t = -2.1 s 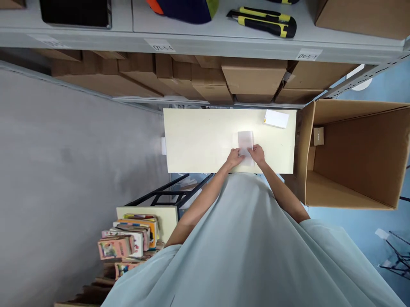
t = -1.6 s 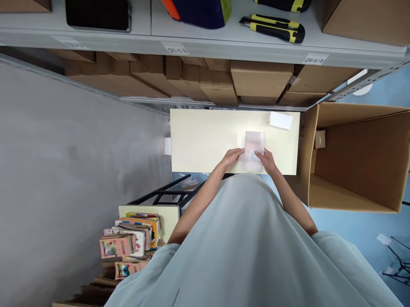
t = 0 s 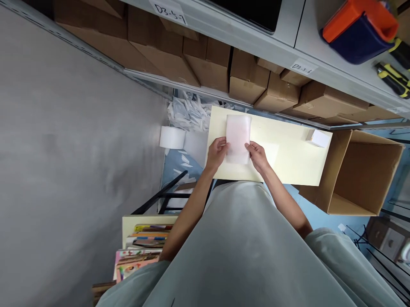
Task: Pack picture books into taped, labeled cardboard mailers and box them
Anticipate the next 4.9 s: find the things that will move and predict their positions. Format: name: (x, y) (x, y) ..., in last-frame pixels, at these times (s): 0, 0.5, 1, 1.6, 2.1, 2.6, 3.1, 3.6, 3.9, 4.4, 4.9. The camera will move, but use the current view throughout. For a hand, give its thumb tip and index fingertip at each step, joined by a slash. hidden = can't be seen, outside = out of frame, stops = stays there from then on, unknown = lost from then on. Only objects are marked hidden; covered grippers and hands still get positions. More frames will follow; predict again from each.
pink picture book in translucent sleeve: (238, 139) (226, 126) (222, 126) stops
left hand: (229, 143)/(226, 139) (218, 132)/(217, 125) (215, 132)/(212, 125) (226, 192)/(222, 184) outside/(207, 297) outside outside outside outside outside unknown
right hand: (245, 143)/(243, 145) (230, 129)/(231, 132) (232, 131)/(232, 129) (275, 168)/(270, 162) (239, 295)/(232, 267) outside outside outside outside outside unknown

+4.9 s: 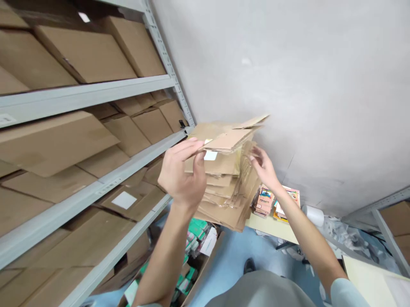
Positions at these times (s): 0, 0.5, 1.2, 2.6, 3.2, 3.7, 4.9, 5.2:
small brown cardboard mailer box: (232, 136) (352, 216) outside outside outside outside outside outside
left hand: (204, 152)/(200, 147) (341, 189)/(331, 185) outside outside outside outside outside outside
right hand: (251, 156)/(252, 146) outside outside outside outside outside outside outside

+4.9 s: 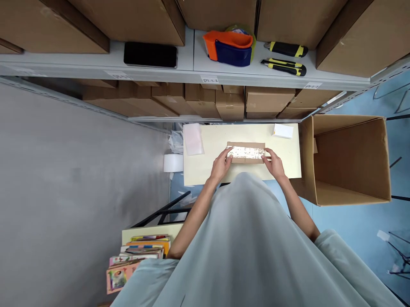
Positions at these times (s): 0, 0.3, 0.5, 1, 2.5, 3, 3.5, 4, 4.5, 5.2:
small brown cardboard mailer box: (246, 153) (248, 152) (253, 149) (246, 152) (246, 153) (252, 159) (254, 155) stops
left hand: (231, 156)/(233, 148) (232, 155)/(232, 146) (237, 155)/(237, 145) (230, 157)/(230, 149) (232, 157)/(234, 148) (241, 161)/(240, 153) (241, 157)/(239, 151) (240, 159)/(240, 151) (234, 128)/(236, 120) (231, 64)/(234, 42)
right hand: (262, 156)/(262, 150) (264, 155)/(267, 148) (271, 152)/(274, 144) (262, 154)/(264, 147) (262, 154)/(263, 146) (268, 162)/(269, 153) (269, 156)/(267, 150) (268, 157)/(267, 151) (266, 130)/(265, 122) (235, 59)/(236, 44)

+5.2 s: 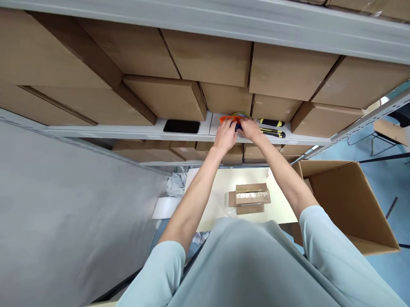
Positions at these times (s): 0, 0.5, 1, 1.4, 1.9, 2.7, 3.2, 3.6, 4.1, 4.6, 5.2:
orange and blue tape dispenser: (235, 122) (232, 125) (252, 187) (254, 203) (256, 207) (259, 214) (255, 192) (252, 191) (254, 195) (255, 195) (260, 196)
left hand: (236, 133)/(238, 122) (234, 141)/(234, 130) (233, 188)/(233, 180) (243, 195)/(244, 193) (245, 198)/(243, 197) (239, 207)/(240, 210) (231, 196)/(231, 198) (232, 195)/(232, 197) (234, 198)/(233, 201) (238, 200)/(234, 198) (255, 202)/(247, 188)
right hand: (238, 129)/(239, 121) (235, 134)/(237, 129) (252, 197)/(251, 188) (254, 215)/(254, 207) (257, 219)/(257, 210) (260, 221)/(270, 221) (251, 199)/(263, 198) (247, 197)/(259, 194) (249, 200)/(259, 199) (249, 203)/(255, 198) (254, 202)/(261, 199)

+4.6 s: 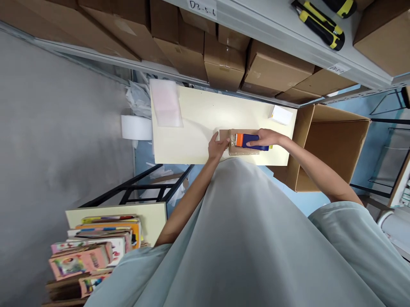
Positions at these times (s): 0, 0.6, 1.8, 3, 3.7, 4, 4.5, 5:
small brown cardboard mailer box: (243, 142) (247, 143) (253, 140) (257, 142) (257, 142) (256, 138) (255, 139) (255, 141)
orange and blue tape dispenser: (252, 141) (258, 143) (285, 139) outside outside stops
left hand: (228, 140)/(223, 136) (248, 147)/(242, 128) (249, 150)/(246, 130) (243, 18)/outside (247, 121)/(249, 92) (260, 153)/(263, 139) (250, 152)/(244, 137) (242, 143)/(233, 130)
right hand: (245, 149)/(252, 143) (251, 149)/(258, 146) (283, 143)/(285, 141) outside (277, 99)/(274, 79) (262, 147)/(260, 135) (264, 142)/(272, 133) (274, 140)/(271, 132)

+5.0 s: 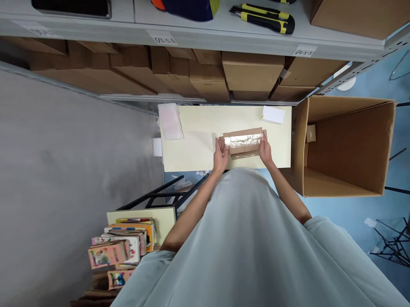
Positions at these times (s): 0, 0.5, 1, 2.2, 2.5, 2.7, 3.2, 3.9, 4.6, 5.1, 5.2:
small brown cardboard mailer box: (243, 142) (239, 136) (229, 144) (230, 136) (230, 136) (229, 136) (229, 136) (227, 138) (230, 135) (226, 136) (226, 137)
left hand: (229, 146)/(220, 134) (217, 141)/(212, 124) (220, 140)/(215, 140) (212, 140)/(215, 139) unknown
right hand: (262, 138)/(261, 131) (264, 139)/(263, 125) (239, 140)/(246, 134) (245, 144)/(247, 143) (250, 130)/(250, 135) (249, 128)/(248, 132) (254, 135)/(252, 140) (247, 128)/(249, 123) (246, 117)/(245, 124) (235, 109)/(237, 114) (224, 107)/(226, 110)

